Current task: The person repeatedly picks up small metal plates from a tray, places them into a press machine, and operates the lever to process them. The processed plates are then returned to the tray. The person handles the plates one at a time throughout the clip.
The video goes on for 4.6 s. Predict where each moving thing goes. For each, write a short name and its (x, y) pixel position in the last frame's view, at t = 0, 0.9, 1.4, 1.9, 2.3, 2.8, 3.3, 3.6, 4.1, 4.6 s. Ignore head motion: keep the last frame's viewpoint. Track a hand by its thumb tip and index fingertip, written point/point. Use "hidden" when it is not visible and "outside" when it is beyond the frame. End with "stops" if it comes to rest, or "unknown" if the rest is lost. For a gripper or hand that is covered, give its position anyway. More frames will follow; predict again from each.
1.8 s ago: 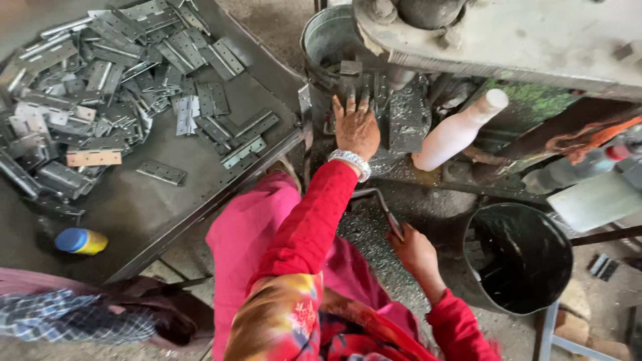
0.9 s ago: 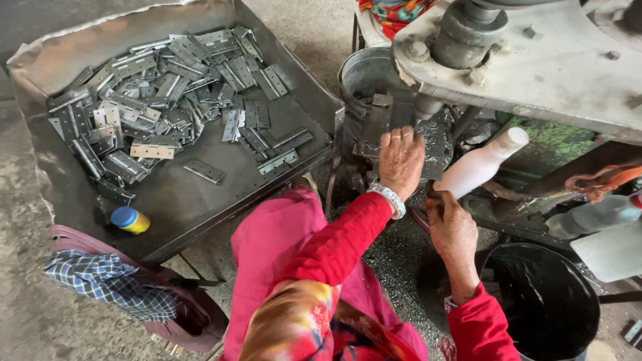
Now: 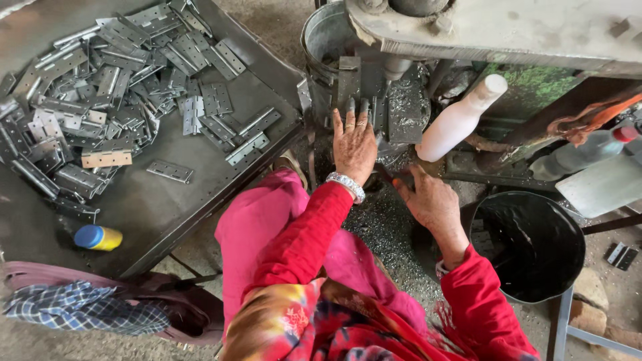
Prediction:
bent metal press lever: (389, 178) (390, 202) (389, 205) (390, 210) (382, 174) (384, 172) (388, 174) (399, 177) stops
steel hinge plate: (371, 106) (370, 100) (370, 99) (373, 93) (377, 89) (377, 89) (377, 89) (377, 89) hidden hidden
steel hinge plate: (259, 121) (259, 121) (259, 121) (259, 121) (262, 125) (255, 115) (288, 125) (378, 129) (380, 100) (382, 101)
left hand: (377, 134)/(366, 117) (372, 128)/(366, 117) (369, 128)/(363, 116) (372, 127)/(363, 109) (268, 135)/(251, 119) (250, 131)/(247, 119) (287, 132)/(281, 125) (380, 155)/(391, 140) (380, 146)/(378, 120) (379, 146)/(373, 130)
right hand: (397, 183)/(412, 169) (389, 217)/(405, 214) (387, 220)/(405, 216) (389, 228)/(403, 220) (397, 152)/(408, 145) (395, 153)/(412, 151) (401, 164)/(417, 163) (406, 170)/(423, 166) (406, 175)/(421, 172) (406, 180)/(420, 176)

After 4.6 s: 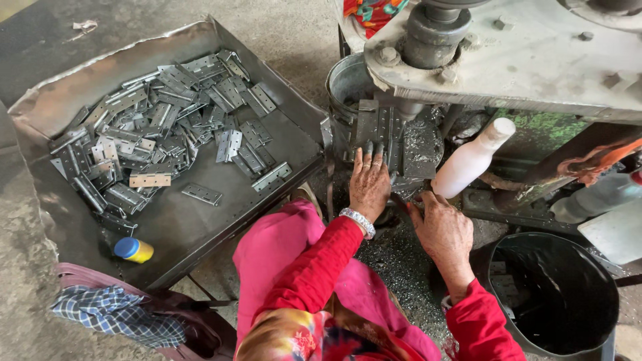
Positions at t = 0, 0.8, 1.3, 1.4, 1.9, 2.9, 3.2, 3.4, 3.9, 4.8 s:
bent metal press lever: (400, 203) (398, 202) (398, 202) (398, 202) (398, 201) (401, 215) (402, 227) (400, 218) (397, 224) (410, 211)
steel hinge plate: (388, 134) (386, 134) (385, 134) (386, 134) (385, 133) (382, 132) (381, 126) (380, 126) (376, 123) (387, 124)
left hand: (386, 174)/(381, 160) (384, 177)/(379, 162) (383, 177)/(379, 161) (383, 176)/(379, 161) (381, 172)/(378, 160) (391, 162)/(380, 147) (383, 158)/(378, 145) (381, 154)/(374, 144) (380, 147)/(374, 135) (397, 152)/(394, 138)
right hand: (410, 205)/(424, 202) (409, 205)/(423, 201) (409, 206)/(422, 200) (408, 205)/(421, 201) (407, 205)/(421, 200) (405, 236)/(424, 232) (397, 245)/(414, 243) (403, 235)/(418, 236) (400, 243)/(416, 241) (415, 195)/(424, 188)

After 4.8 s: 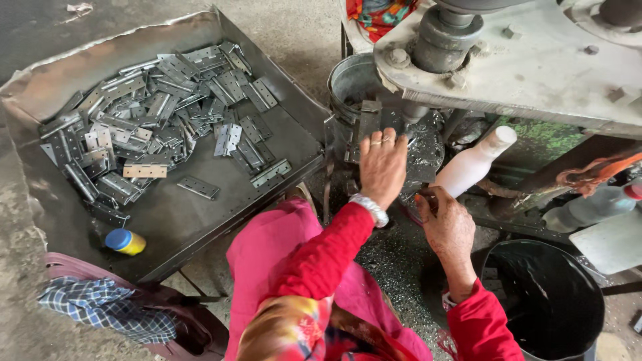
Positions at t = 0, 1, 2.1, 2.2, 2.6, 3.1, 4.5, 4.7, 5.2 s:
bent metal press lever: (411, 213) (395, 237) (393, 231) (395, 220) (395, 233) (395, 207) (396, 204) (398, 232) (394, 234)
steel hinge plate: (393, 124) (380, 137) (378, 130) (380, 125) (376, 128) (378, 128) hidden hidden hidden
steel hinge plate: (271, 173) (271, 173) (271, 173) (271, 173) (271, 173) (271, 170) (385, 133) (383, 128) (376, 128)
left hand: (401, 153)/(399, 139) (388, 165)/(375, 147) (392, 161)/(376, 144) (396, 153)/(375, 138) (381, 164)/(369, 149) (273, 163)/(272, 161) (386, 163)/(382, 154) (387, 156)/(380, 146) (382, 159)/(374, 147)
right hand: (417, 197)/(426, 190) (394, 253)/(411, 251) (391, 245)/(408, 241) (396, 241)/(416, 233) (393, 249)/(405, 240) (407, 195)/(415, 189) (404, 205)/(421, 197) (397, 246)/(412, 243) (391, 249)/(407, 247)

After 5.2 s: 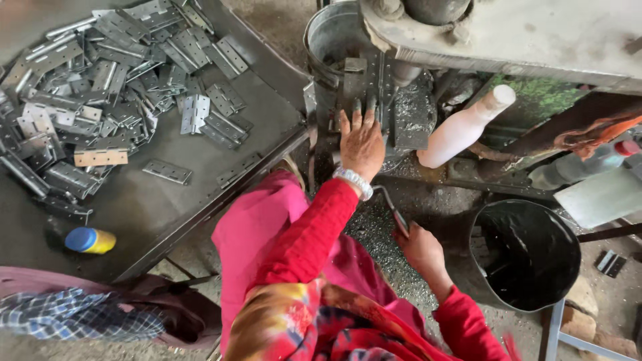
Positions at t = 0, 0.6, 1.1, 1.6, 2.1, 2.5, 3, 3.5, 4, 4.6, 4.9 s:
bent metal press lever: (395, 214) (396, 210) (398, 219) (408, 190) (406, 187) (404, 181) (397, 213) (394, 216) (397, 214) (400, 209) (397, 202)
steel hinge plate: (377, 100) (382, 97) (384, 100) (385, 144) (387, 122) (382, 128) (380, 110) (378, 118) (380, 111) stops
left hand: (384, 135)/(375, 122) (380, 134)/(376, 121) (389, 129)/(379, 120) (386, 158)/(385, 144) (396, 151)/(385, 126) (380, 160)/(380, 134) (387, 148)/(373, 126) (385, 146)/(372, 128) stops
right hand: (392, 230)/(408, 227) (395, 231)/(411, 228) (397, 237)/(410, 231) (422, 172)/(433, 166) (419, 172)/(428, 170) (413, 169)/(423, 165) (399, 226)/(416, 219) (396, 232)/(409, 232) (399, 227)/(412, 223) (397, 227)/(409, 223) (396, 222)/(411, 217)

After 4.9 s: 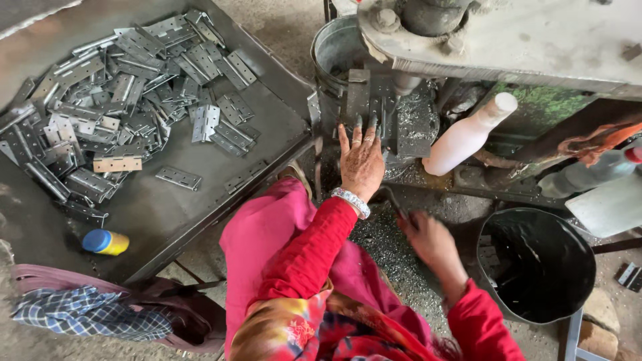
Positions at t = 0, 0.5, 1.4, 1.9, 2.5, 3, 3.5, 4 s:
bent metal press lever: (397, 206) (401, 213) (394, 212) (393, 216) (393, 227) (376, 213) (355, 183) (354, 182)
steel hinge plate: (380, 116) (381, 114) (382, 114) (380, 107) (379, 102) (383, 108) stops
steel hinge plate: (246, 175) (246, 175) (246, 175) (246, 175) (246, 175) (264, 168) (259, 165) (268, 163)
left hand: (379, 150)/(375, 135) (378, 147)/(376, 133) (382, 144)/(377, 127) (382, 135)/(375, 123) (397, 131)/(374, 119) (274, 155)/(267, 149) (267, 166)/(261, 152) (272, 164)/(274, 161)
right hand: (396, 226)/(412, 221) (398, 229)/(416, 226) (403, 235)/(414, 226) (398, 236)/(417, 232) (400, 241)/(413, 240) (420, 198)/(427, 190) (447, 164)/(447, 162) (462, 166)/(458, 163)

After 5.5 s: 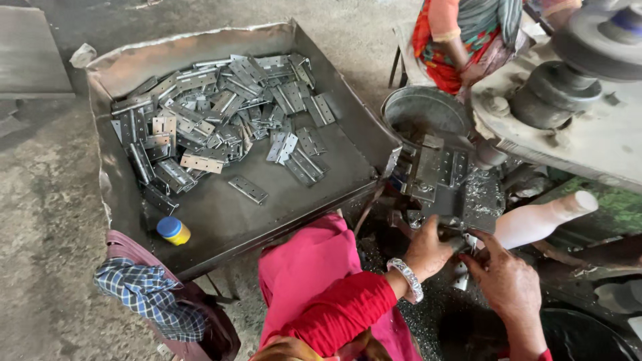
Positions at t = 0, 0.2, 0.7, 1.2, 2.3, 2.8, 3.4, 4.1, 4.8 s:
bent metal press lever: (456, 259) (456, 259) (456, 259) (456, 259) (491, 265) (510, 252) (459, 275) (457, 260) (449, 276)
steel hinge plate: (464, 259) (458, 250) (464, 234) (474, 245) (445, 205) (453, 177) (446, 175) (444, 165) (443, 168)
left hand: (456, 240)/(447, 224) (450, 237)/(445, 216) (461, 237)/(461, 218) (460, 239)/(458, 209) (435, 235)/(447, 225) (449, 212)/(442, 197) (440, 209)/(434, 196) (440, 191)/(436, 180) (439, 194)/(436, 180)
right hand: (460, 257)/(475, 230) (455, 258)/(473, 223) (470, 256)/(479, 225) (497, 252)/(491, 232) (477, 243)/(480, 235) (466, 253)/(476, 248) (431, 293)/(446, 292) (441, 279)/(456, 275) (431, 295)/(446, 296)

